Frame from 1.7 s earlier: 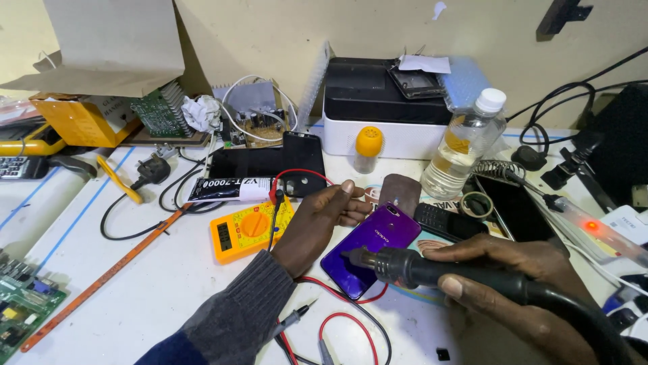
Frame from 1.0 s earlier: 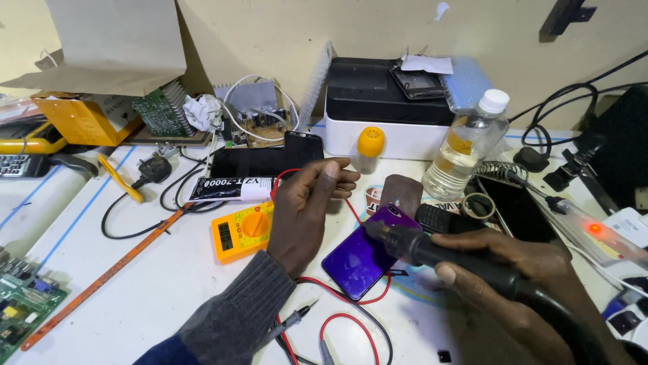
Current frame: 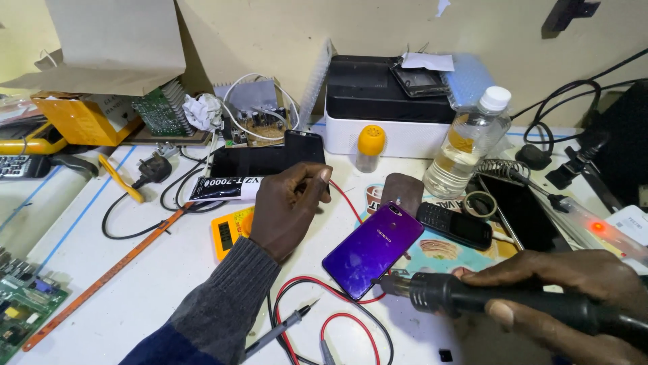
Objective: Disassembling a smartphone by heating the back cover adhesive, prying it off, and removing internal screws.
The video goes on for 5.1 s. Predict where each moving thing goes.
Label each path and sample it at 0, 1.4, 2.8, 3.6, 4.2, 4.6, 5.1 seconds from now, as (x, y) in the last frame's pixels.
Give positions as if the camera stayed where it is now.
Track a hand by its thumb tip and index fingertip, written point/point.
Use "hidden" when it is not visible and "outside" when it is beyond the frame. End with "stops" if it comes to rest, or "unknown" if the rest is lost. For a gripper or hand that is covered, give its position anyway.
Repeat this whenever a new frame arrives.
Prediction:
purple smartphone: (373, 250) (372, 251) (376, 226) (371, 229) (375, 228) (374, 228) (378, 234)
black hot air gun: (486, 299) (445, 271) (500, 238) (491, 260) (457, 282) (480, 262) (496, 250)
left hand: (328, 174)/(334, 177) (356, 190)/(382, 196) (374, 218)/(371, 223) (358, 205)/(361, 227) (348, 176)/(383, 223) (337, 172)/(377, 213) (357, 187)/(356, 230)
right hand: (490, 300)/(462, 275) (447, 285)/(431, 247) (505, 246)/(497, 223) (499, 268)/(483, 243) (466, 305)/(445, 258) (490, 274)/(471, 242) (495, 261)/(480, 232)

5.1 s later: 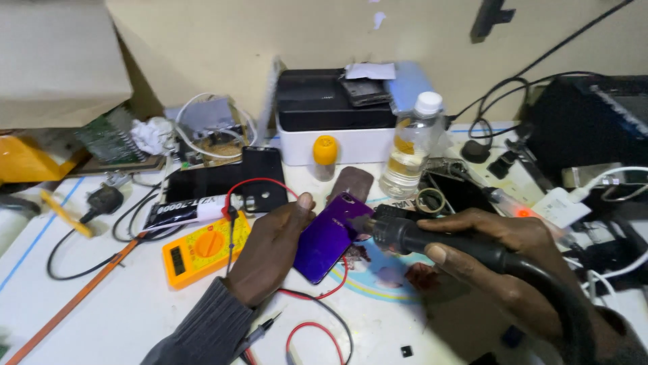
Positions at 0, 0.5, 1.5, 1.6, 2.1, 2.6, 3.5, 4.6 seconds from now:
purple smartphone: (330, 238) (337, 236) (384, 208) (385, 211) (383, 213) (383, 217) (383, 217) (380, 212)
black hot air gun: (435, 241) (463, 239) (547, 309) (540, 305) (523, 318) (517, 271) (521, 244) (500, 295)
left hand: (306, 196)/(312, 237) (347, 250)/(318, 212) (357, 201)/(385, 191) (360, 206)/(389, 190) (362, 210)/(391, 193) (358, 206)/(393, 193) (330, 186)/(398, 197) (332, 184)/(390, 184)
right hand: (434, 252)/(421, 226) (456, 244)/(441, 220) (575, 327)/(559, 296) (577, 327)/(556, 295) (561, 334)/(533, 297) (539, 292)/(531, 260) (540, 265)/(540, 237) (509, 309)/(508, 278)

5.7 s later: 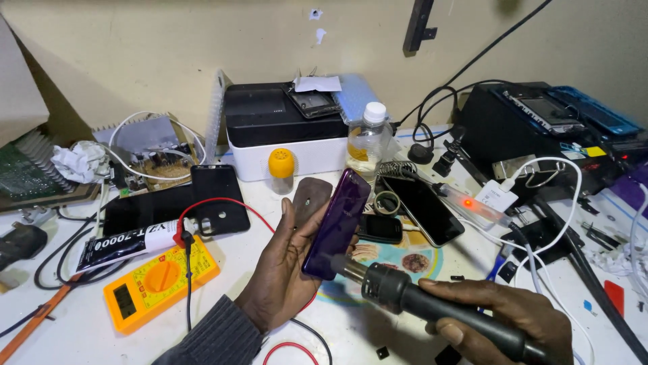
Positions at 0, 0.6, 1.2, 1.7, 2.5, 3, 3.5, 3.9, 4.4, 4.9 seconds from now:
purple smartphone: (336, 226) (336, 227) (337, 227) (335, 226) (334, 227) (334, 227) (331, 227) (330, 227) (328, 228) (314, 224)
black hot air gun: (430, 305) (449, 245) (452, 237) (526, 188) (606, 135) (532, 160) (540, 180) (532, 182) stops
right hand: (440, 323)/(434, 283) (460, 265)/(459, 231) (463, 255)/(465, 222) unknown

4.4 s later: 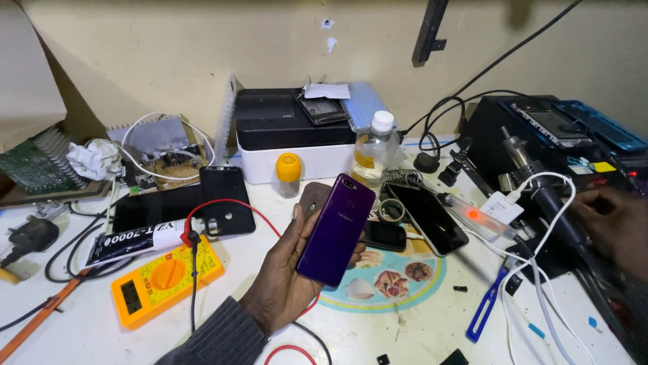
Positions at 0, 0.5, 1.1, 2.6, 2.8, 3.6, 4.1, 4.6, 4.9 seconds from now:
purple smartphone: (336, 230) (323, 226) (276, 221) (282, 222) (277, 221) (281, 221) (326, 243) (332, 263) (329, 260)
left hand: (299, 207)/(349, 205) (289, 207)/(338, 203) (246, 201)/(291, 196) (249, 199)/(302, 206) (246, 200)/(290, 197) (246, 199)/(298, 204) (312, 225)/(325, 209) (342, 247)/(327, 240) (338, 246)/(321, 240)
right hand: (572, 202)/(573, 203) (512, 284)/(506, 270) (384, 296)/(377, 288) (322, 285)/(317, 270) (317, 284)/(318, 279) (318, 277)/(319, 256) (380, 213)/(377, 182) (380, 220)/(382, 210) (383, 227)/(393, 223)

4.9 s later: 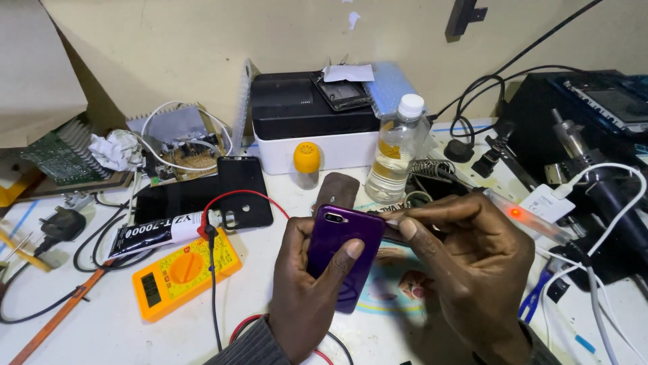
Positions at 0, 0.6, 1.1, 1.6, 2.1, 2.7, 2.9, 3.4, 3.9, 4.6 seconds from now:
thin metal pry blade: (390, 218) (388, 218) (389, 219) (386, 225) (389, 246) (395, 231) (371, 243) (378, 253) (375, 257) (372, 271)
left hand: (355, 243)/(337, 235) (355, 240)/(334, 233) (373, 254)/(333, 222) (379, 262)/(347, 205) (380, 280)/(352, 217) (381, 265)/(364, 229) (375, 256)/(352, 233) (377, 258)/(349, 243) (381, 265)/(354, 241) (367, 254)/(352, 246)
right hand: (405, 225)/(418, 220) (399, 224)/(410, 222) (403, 222)/(406, 217) (399, 230)/(404, 223) (399, 251)/(403, 242) (392, 240)/(396, 234) (382, 249)/(388, 244) (390, 253)/(395, 247) (379, 264)/(383, 261) (379, 279)/(388, 292)

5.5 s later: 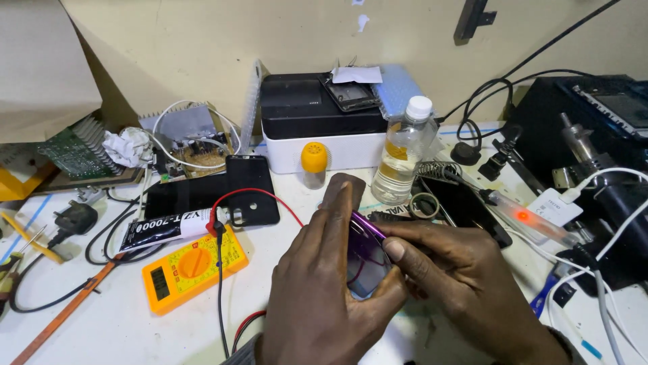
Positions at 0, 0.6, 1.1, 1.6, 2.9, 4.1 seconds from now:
purple smartphone: (371, 243) (382, 242) (387, 227) (384, 245) (386, 201) (402, 221)
purple phone back cover: (364, 264) (360, 259) (368, 255) (369, 278) (381, 263) (446, 287)
left hand: (402, 273)/(348, 180) (379, 281)/(361, 201) (391, 274)/(373, 198) (346, 252)/(354, 266) (371, 239)/(365, 241) (403, 280)/(396, 279)
right hand: (392, 249)/(373, 226) (399, 243)/(388, 216) (395, 247)/(382, 230) (393, 245)/(383, 245) (382, 250)/(382, 250) (404, 223)/(397, 230)

